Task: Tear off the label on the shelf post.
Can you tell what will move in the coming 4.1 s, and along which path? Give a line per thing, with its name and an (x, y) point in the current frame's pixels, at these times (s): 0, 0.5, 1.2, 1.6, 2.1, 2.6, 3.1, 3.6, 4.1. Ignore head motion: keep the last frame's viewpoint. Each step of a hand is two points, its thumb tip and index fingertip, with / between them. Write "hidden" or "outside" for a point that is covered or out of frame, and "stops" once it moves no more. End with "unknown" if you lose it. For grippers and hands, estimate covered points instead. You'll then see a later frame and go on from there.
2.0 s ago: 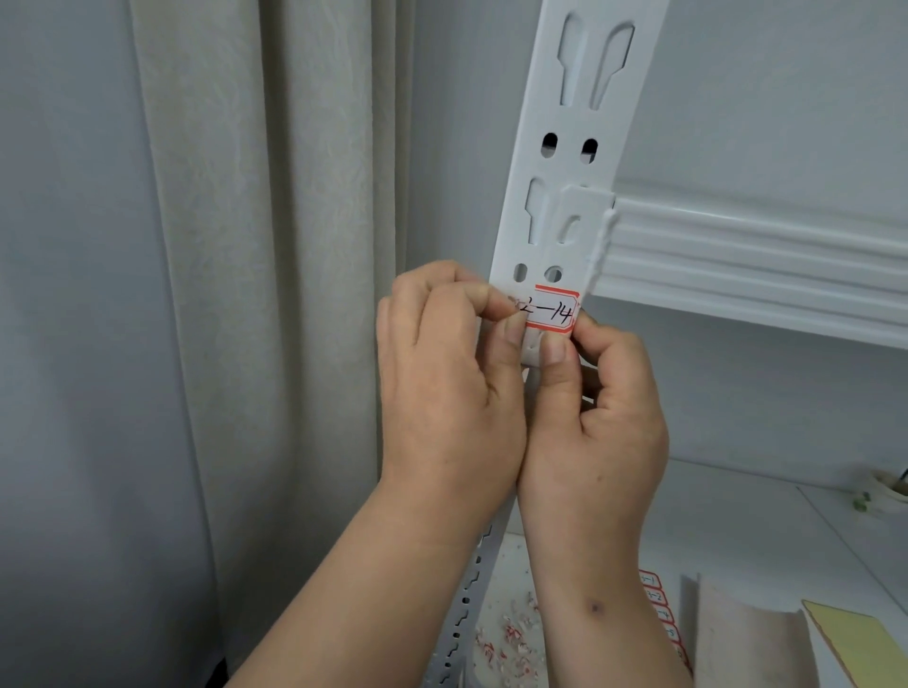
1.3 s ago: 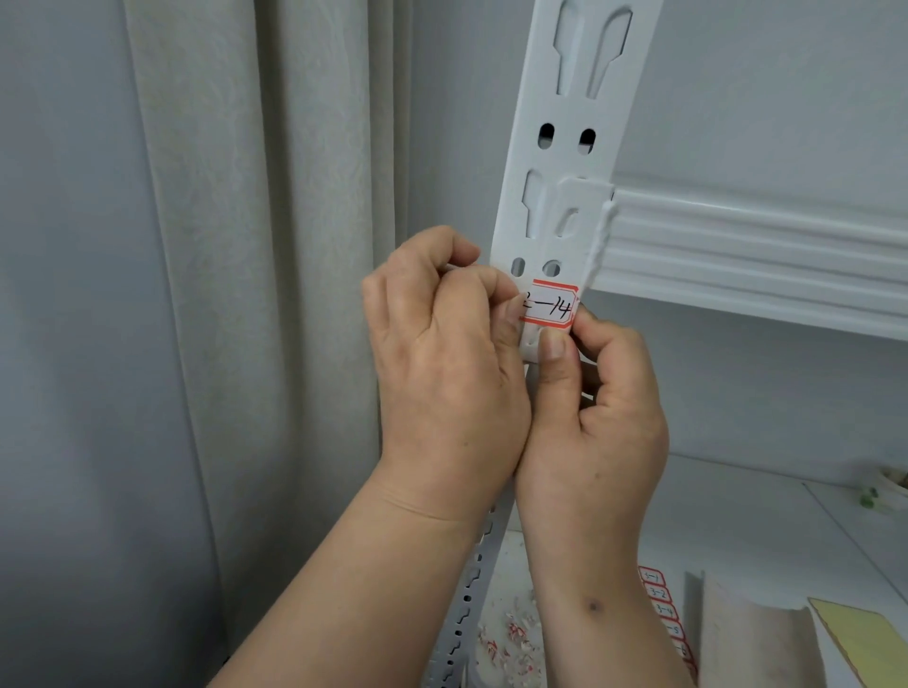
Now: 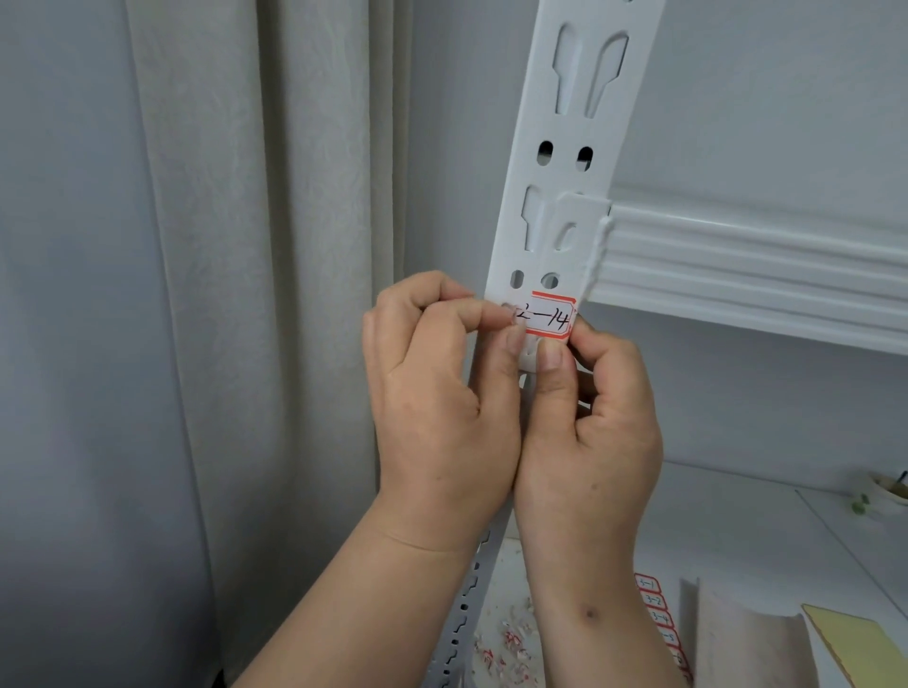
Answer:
left hand: (503, 328)/(496, 320) (517, 320)/(519, 309) (516, 324)/(506, 313) (507, 307)/(510, 308) (496, 321)/(503, 321) (497, 308)/(493, 304) (492, 297)/(491, 305) (491, 328)/(478, 305) (496, 328)/(499, 320)

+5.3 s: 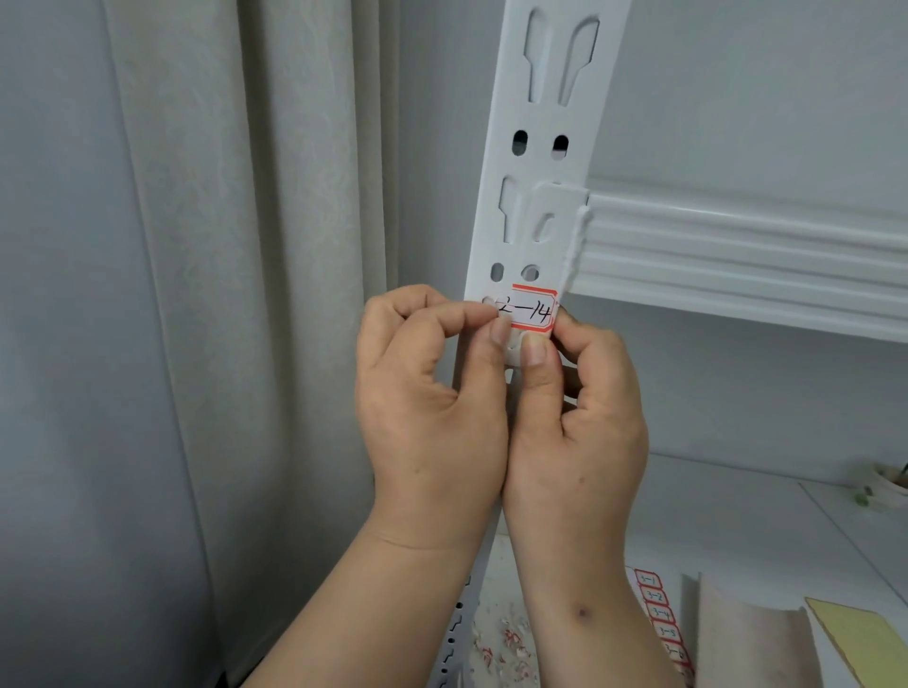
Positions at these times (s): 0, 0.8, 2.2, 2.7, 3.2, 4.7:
left hand: (492, 321)/(491, 314) (475, 310)/(481, 318) (448, 324)/(469, 334) (475, 411)/(443, 431) (490, 432)/(489, 472) (462, 478)/(532, 507)
right hand: (539, 336)/(535, 314) (538, 336)/(535, 314) (538, 339)/(537, 316) (539, 333)/(533, 310) (532, 453)/(534, 437) (524, 502)/(509, 503)

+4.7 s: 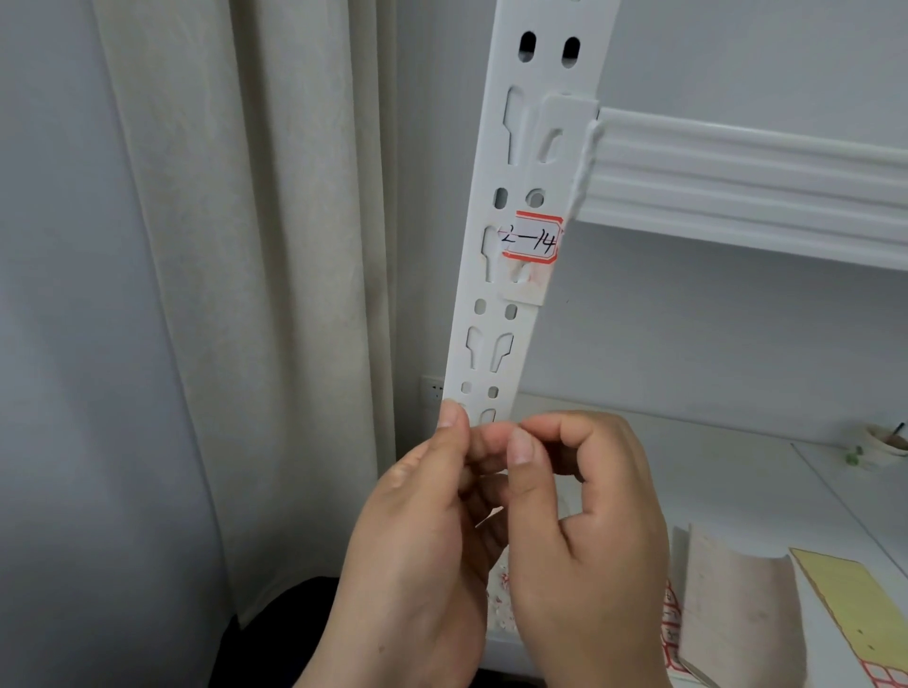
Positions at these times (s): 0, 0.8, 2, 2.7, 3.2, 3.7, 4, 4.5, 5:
left hand: (461, 411)/(531, 441) (499, 428)/(547, 425) (527, 270)/(482, 196) (522, 265)/(494, 206) (498, 271)/(498, 194) (509, 267)/(492, 201) (513, 260)/(492, 206) stops
right hand: (524, 432)/(508, 434) (587, 434)/(566, 493) (546, 258)/(542, 215) (549, 264)/(545, 206) (548, 267)/(543, 204) (535, 265)/(536, 206) (537, 261)/(538, 204) (536, 266)/(530, 206) (535, 255)/(535, 212)

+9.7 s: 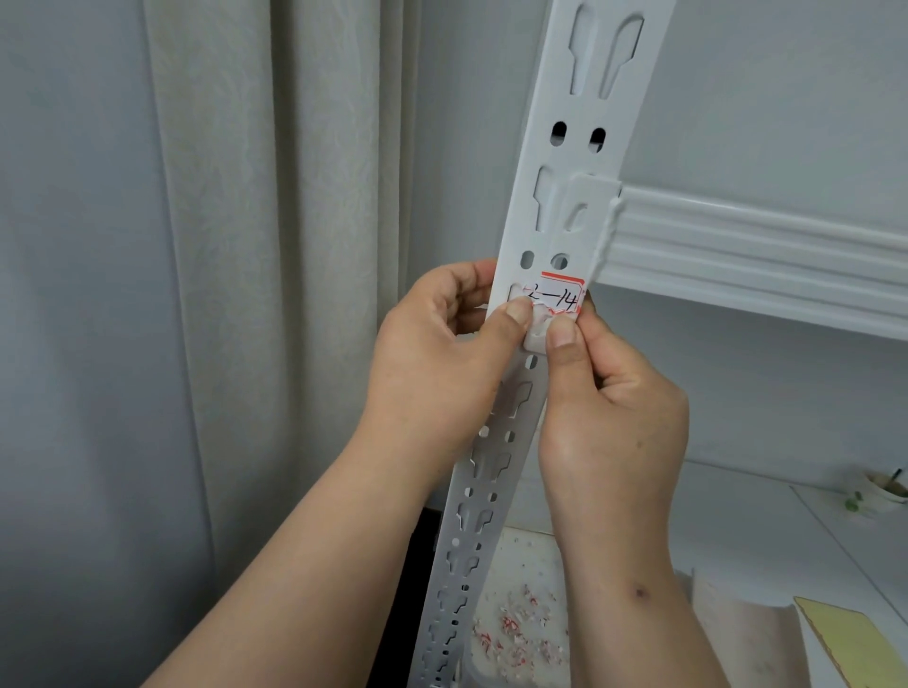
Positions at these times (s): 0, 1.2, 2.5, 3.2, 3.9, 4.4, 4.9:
left hand: (522, 300)/(520, 270) (521, 304)/(513, 261) (524, 311)/(534, 298) (537, 303)/(553, 282) (539, 305)/(556, 282) (534, 311)/(556, 299) (550, 304)/(563, 284)

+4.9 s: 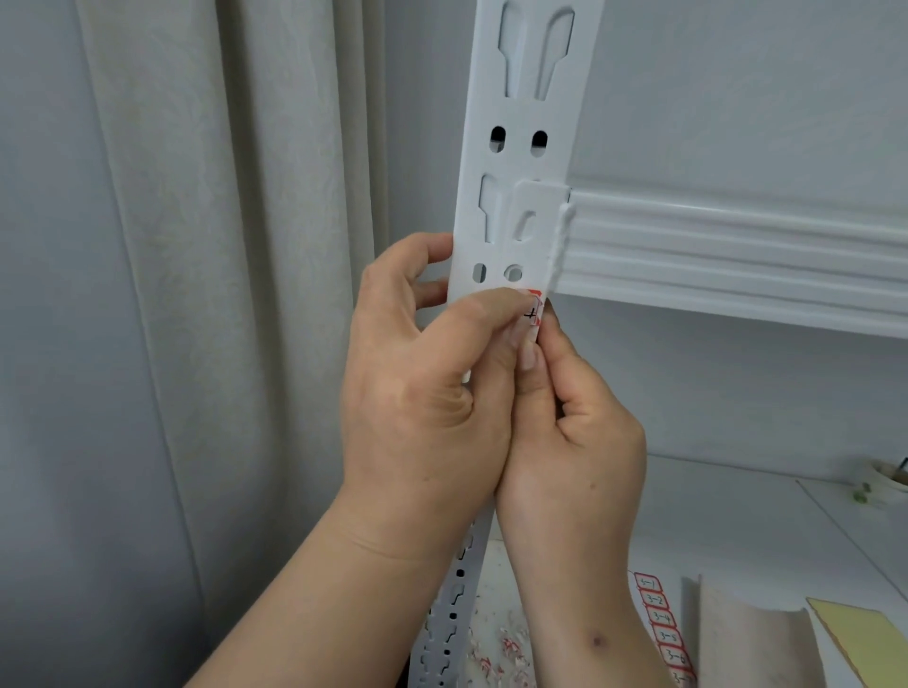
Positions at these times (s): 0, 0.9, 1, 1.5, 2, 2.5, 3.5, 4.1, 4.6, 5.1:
left hand: (510, 317)/(522, 295) (515, 320)/(533, 283) (519, 316)/(528, 281) (518, 328)/(536, 285) (513, 326)/(534, 305) (516, 311)/(524, 296) (489, 322)/(492, 310) (481, 283)/(483, 289) (484, 304)/(481, 295) (479, 285)/(480, 287)

